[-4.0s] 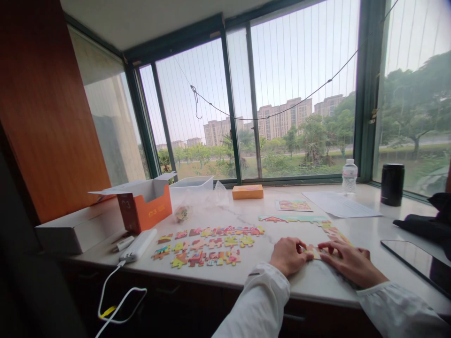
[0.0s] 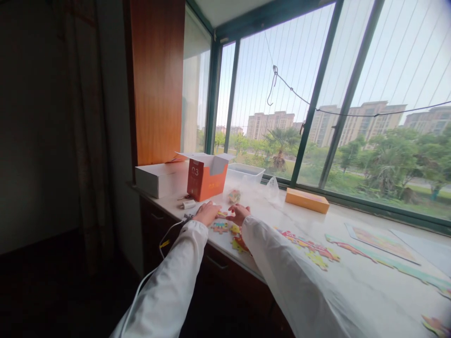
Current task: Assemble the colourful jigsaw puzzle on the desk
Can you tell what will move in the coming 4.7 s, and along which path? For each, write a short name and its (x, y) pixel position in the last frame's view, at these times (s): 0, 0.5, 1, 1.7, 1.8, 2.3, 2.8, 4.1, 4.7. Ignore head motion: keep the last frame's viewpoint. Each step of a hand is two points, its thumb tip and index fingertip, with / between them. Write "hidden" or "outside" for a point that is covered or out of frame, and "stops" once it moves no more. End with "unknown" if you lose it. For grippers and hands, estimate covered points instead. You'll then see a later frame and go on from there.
yellow-green and brown puzzle piece: (223, 214) (226, 213) (258, 219) (425, 316) (423, 313) (425, 296) (429, 312) (420, 310) (417, 307)
left hand: (219, 216)/(222, 212) (219, 213)/(225, 205) (259, 220)/(259, 211) (427, 336)/(429, 305) (424, 328)/(431, 300) (413, 300)/(420, 295) (412, 309)/(417, 307) (411, 307)/(408, 302) (411, 309)/(404, 302)
right hand: (226, 218)/(229, 212) (225, 219)/(228, 211) (262, 224)/(264, 218) outside/(428, 313) (442, 335)/(428, 307) outside/(449, 307) outside/(434, 312) (438, 319)/(417, 302) (434, 313)/(418, 305)

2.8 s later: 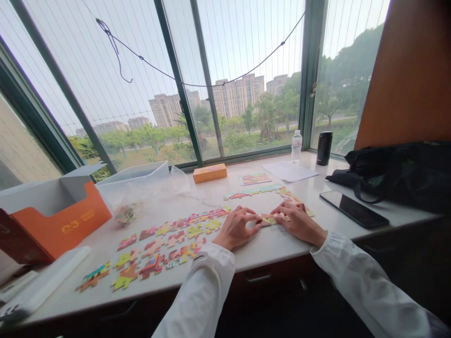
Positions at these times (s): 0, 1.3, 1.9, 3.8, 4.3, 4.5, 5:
left hand: (261, 226)/(263, 221) (260, 225)/(260, 221) (261, 226)/(260, 223) (206, 223)/(207, 214) unknown
right hand: (276, 216)/(271, 216) (271, 221)/(265, 217) (269, 219)/(266, 218) (253, 217)/(252, 213) (173, 236)/(176, 233) (149, 241)/(154, 236) (128, 252)/(136, 238)

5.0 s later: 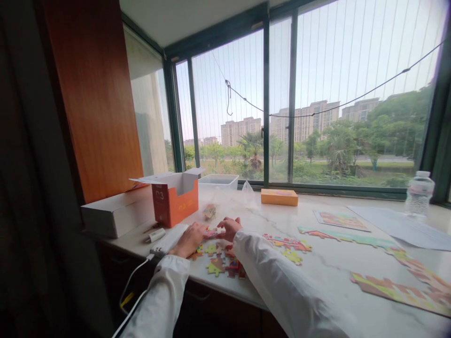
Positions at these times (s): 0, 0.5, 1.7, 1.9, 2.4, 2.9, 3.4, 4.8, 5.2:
pink patterned puzzle piece: (212, 233) (228, 230) (342, 270) (344, 273) (344, 273) (344, 273) (345, 273) stops
left hand: (204, 234)/(210, 229) (222, 232)/(227, 222) (342, 276)/(347, 271) (345, 276)/(350, 275) (345, 277)/(351, 276) (345, 277)/(353, 279) (346, 278)/(354, 279) (349, 282)/(347, 277) (348, 284)/(347, 278)
right hand: (213, 238)/(217, 229) (233, 237)/(235, 226) (352, 267)/(346, 262) (349, 268)/(344, 264) (348, 269)/(345, 266) stops

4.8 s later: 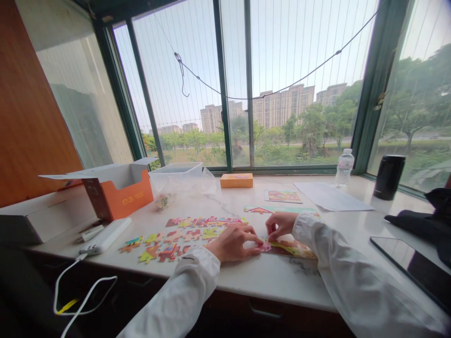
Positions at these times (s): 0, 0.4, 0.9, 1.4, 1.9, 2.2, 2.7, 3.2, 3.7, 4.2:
pink and brown corner puzzle piece: (173, 223) (173, 223) (173, 223) (173, 223) (173, 223) (173, 223) (172, 224) (175, 217) (242, 217) (253, 218)
left hand: (261, 252)/(263, 248) (261, 253)/(263, 248) (243, 229)/(246, 227) (235, 225)/(235, 228) (171, 222)/(175, 217) (158, 230)/(160, 219) (162, 228)/(168, 220) (164, 220)/(170, 210) (236, 224)/(239, 211) (252, 228)/(254, 215)
right hand: (269, 243)/(270, 239) (268, 242)/(270, 239) (264, 235)/(268, 232) (264, 233)/(267, 231) (261, 227)/(267, 227) (232, 227)/(235, 225) (169, 231)/(171, 220) (174, 224)/(176, 215) (243, 225)/(243, 215) (258, 228)/(258, 217)

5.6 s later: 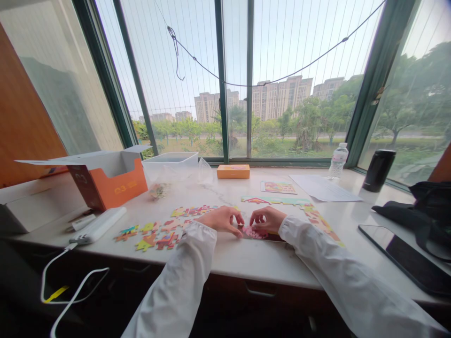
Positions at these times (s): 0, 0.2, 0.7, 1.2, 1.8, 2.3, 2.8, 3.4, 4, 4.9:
yellow and pink puzzle piece: (178, 212) (178, 212) (178, 212) (178, 212) (178, 212) (176, 215) (172, 212) (214, 207) (245, 213) (246, 219)
left hand: (242, 240)/(244, 227) (242, 240)/(242, 228) (243, 240)/(243, 230) (242, 240)/(242, 226) (220, 230)/(219, 219) (174, 219)/(180, 212) (167, 215)/(175, 206) (208, 210)/(213, 199) (244, 226)/(248, 209) (246, 225)/(248, 213)
right hand: (252, 229)/(251, 227) (252, 230)/(251, 226) (251, 232)/(250, 227) (251, 239)/(250, 230) (251, 234)/(250, 224) (230, 212)/(231, 210) (224, 210)/(229, 209) (232, 209)/(235, 207) (246, 219)/(251, 218) (247, 220)/(250, 216)

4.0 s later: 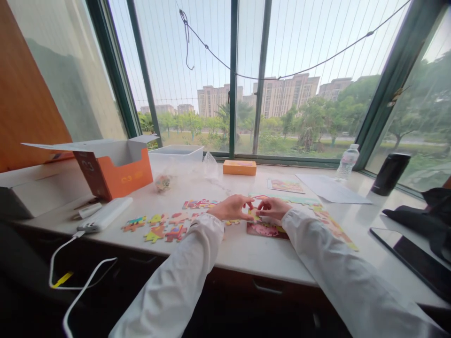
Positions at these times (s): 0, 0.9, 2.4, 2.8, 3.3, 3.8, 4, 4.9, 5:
left hand: (253, 223)/(257, 206) (254, 222)/(256, 210) (249, 221)/(251, 213) (250, 221)/(251, 214) (248, 220)/(251, 213) (248, 219)/(250, 213) (248, 220)/(250, 213) (179, 208)/(183, 201) (181, 209)/(186, 202)
right hand: (254, 216)/(258, 215) (254, 218)/(257, 213) (259, 222)/(259, 214) (259, 222)/(259, 215) (259, 218)/(259, 214) (258, 218)/(258, 215) (258, 218)/(258, 215) (217, 212)/(219, 211) (206, 212)/(208, 208)

